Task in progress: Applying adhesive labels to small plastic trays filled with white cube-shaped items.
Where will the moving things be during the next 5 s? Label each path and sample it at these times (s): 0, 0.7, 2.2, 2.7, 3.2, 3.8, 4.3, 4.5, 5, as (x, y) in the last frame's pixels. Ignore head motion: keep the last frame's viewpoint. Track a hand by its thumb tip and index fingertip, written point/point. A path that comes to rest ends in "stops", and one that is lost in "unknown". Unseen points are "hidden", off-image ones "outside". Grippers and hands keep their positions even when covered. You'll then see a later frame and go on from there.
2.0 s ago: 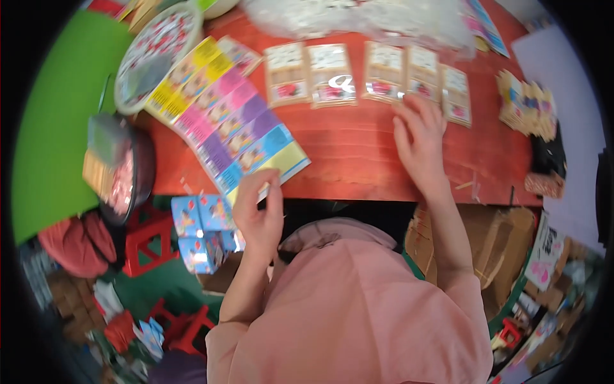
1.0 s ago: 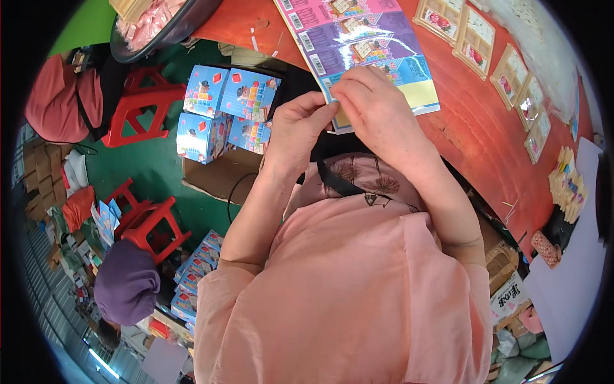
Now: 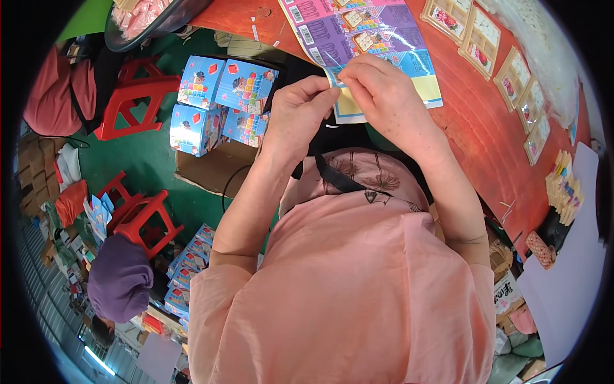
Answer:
multicolored label sheet: (369, 43) (368, 42) (357, 28) (353, 29) (352, 28) (328, 21) stops
blue label strip: (408, 65) (410, 64) (400, 66) (403, 67) (528, 143) (516, 131) (521, 138) (523, 146) (520, 172)
beige tray of white cubes: (537, 137) (537, 137) (537, 137) (537, 137) (537, 137) (541, 134) (502, 150) (514, 170) (519, 175)
left hand: (337, 91)/(343, 93) (337, 92)/(344, 92) (335, 94)/(341, 75) (335, 80)/(331, 51) (356, 66)/(352, 48) (510, 107)/(508, 118) (519, 127)/(518, 128) (521, 131)/(520, 130) (518, 155)/(513, 153)
right hand: (351, 85)/(349, 76) (350, 77)/(355, 76) (357, 62)/(353, 63) (361, 63)/(356, 62) (562, 185)/(569, 169) (548, 135)/(553, 129) (509, 143)/(522, 142) (520, 160)/(538, 161) (529, 194)/(537, 190)

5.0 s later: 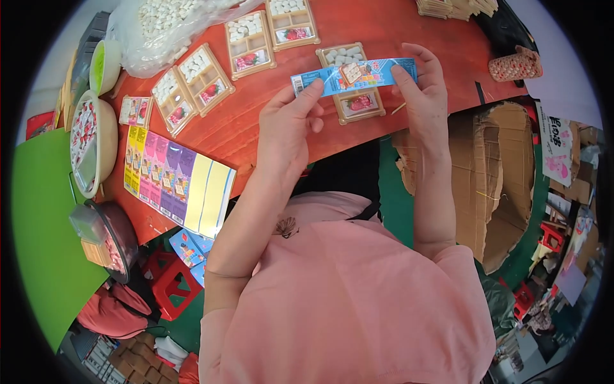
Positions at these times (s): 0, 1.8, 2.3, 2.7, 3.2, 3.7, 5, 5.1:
blue label strip: (355, 76) (351, 145) (346, 164) (339, 156) (308, 192) (319, 202) outside outside
beige tray of white cubes: (351, 84) (346, 134) (347, 146) (340, 138) (352, 218) (310, 228) outside outside
left hand: (316, 83)/(317, 84) (332, 155)/(319, 143) (333, 168)/(317, 151) (328, 163)/(311, 150) (306, 186)/(321, 169) (323, 188)/(322, 149) (281, 81)/(271, 62) (283, 64)/(267, 46)
right hand: (396, 69)/(404, 48) (401, 141)/(409, 115) (367, 145)/(356, 133) (373, 131)/(362, 123) (354, 210)/(347, 195) (330, 219)/(317, 213) outside (289, 5)/outside

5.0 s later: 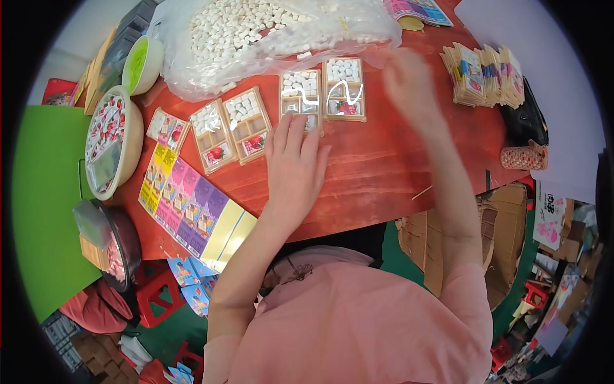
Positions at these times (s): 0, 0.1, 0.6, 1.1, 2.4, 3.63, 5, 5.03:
multicolored label sheet: (195, 208) (195, 208) (195, 208) (192, 200) (210, 205) (192, 201) (175, 210) (175, 210)
purple label strip: (205, 223) (205, 223) (205, 223) (205, 223) (216, 214) (212, 217) (276, 219) (274, 215)
beige tray of white cubes: (343, 88) (342, 90) (364, 142) (385, 137) stops
beige tray of white cubes: (300, 98) (301, 96) (330, 149) (331, 172) stops
beige tray of white cubes: (248, 124) (248, 124) (248, 124) (245, 120) (279, 143) stops
left hand: (324, 150)/(320, 132) (327, 132)/(317, 111) (352, 200)/(341, 169) (238, 198)/(226, 185) (202, 254)/(202, 247) (205, 257)/(201, 256) (232, 226)/(246, 224) (231, 224)/(244, 221)
right hand: (393, 63)/(389, 50) (343, 70)/(343, 57) (356, 130)/(358, 109) (234, 136)/(227, 117) (198, 253)/(201, 250) (201, 250)/(200, 249) (330, 199)/(332, 180) (330, 190)/(332, 171)

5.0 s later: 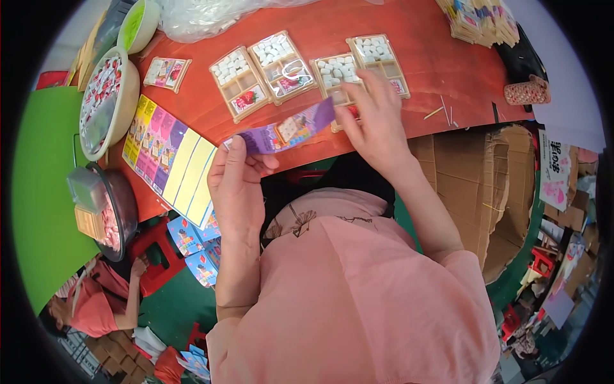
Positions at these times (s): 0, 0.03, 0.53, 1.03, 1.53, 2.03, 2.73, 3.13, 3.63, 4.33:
purple label strip: (285, 132) (282, 128) (294, 119) (368, 111) (366, 99) (363, 97) (359, 134) (366, 143) (390, 130) (354, 126)
beige tray of white cubes: (340, 86) (340, 87) (358, 96) (359, 95) (359, 95) (359, 95) (357, 127) (363, 137) (385, 122) (351, 112)
left hand: (236, 139)/(252, 136) (235, 136)/(249, 133) (258, 127)/(264, 121) (324, 115)/(330, 117) (335, 108)/(314, 99) (332, 102)/(313, 97) (324, 141)/(321, 135) (339, 155)/(329, 150) (369, 134)/(362, 128) (338, 134)/(300, 111)
right hand: (342, 112)/(343, 90) (340, 106)/(341, 84) (376, 103)/(374, 88) (414, 107)/(423, 86) (408, 97)/(397, 93) (403, 101)/(394, 97) (394, 143)/(380, 130) (395, 139)/(393, 133) (415, 129)/(416, 118) (379, 119)/(365, 113)

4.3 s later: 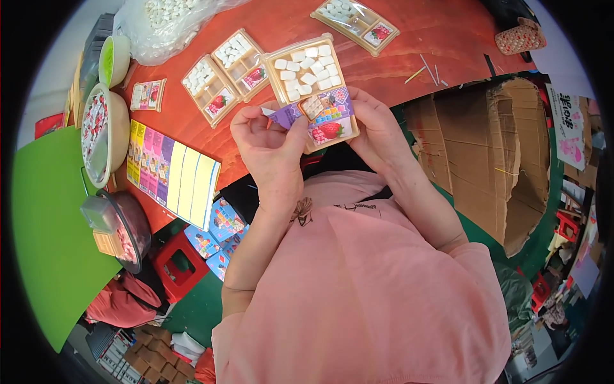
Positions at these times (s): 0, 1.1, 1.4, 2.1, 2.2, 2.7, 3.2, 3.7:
purple label strip: (317, 108) (328, 168) (328, 172) (318, 159) (321, 151) (359, 70) outside outside
beige tray of white cubes: (313, 93) (303, 199) (311, 211) (306, 187) (310, 181) (345, 50) outside outside
left hand: (303, 119)/(259, 105) (276, 158)/(279, 149) (306, 172)/(310, 168) (319, 136)/(312, 124) (312, 122)/(304, 113) (286, 104)/(311, 110) (306, 118)/(315, 117) (305, 124)/(313, 121)
right hand: (347, 93)/(333, 90) (342, 177)/(326, 175) (344, 187)/(330, 183) (332, 171)/(318, 168) (335, 164)/(323, 160) (367, 65)/(374, 29) outside outside

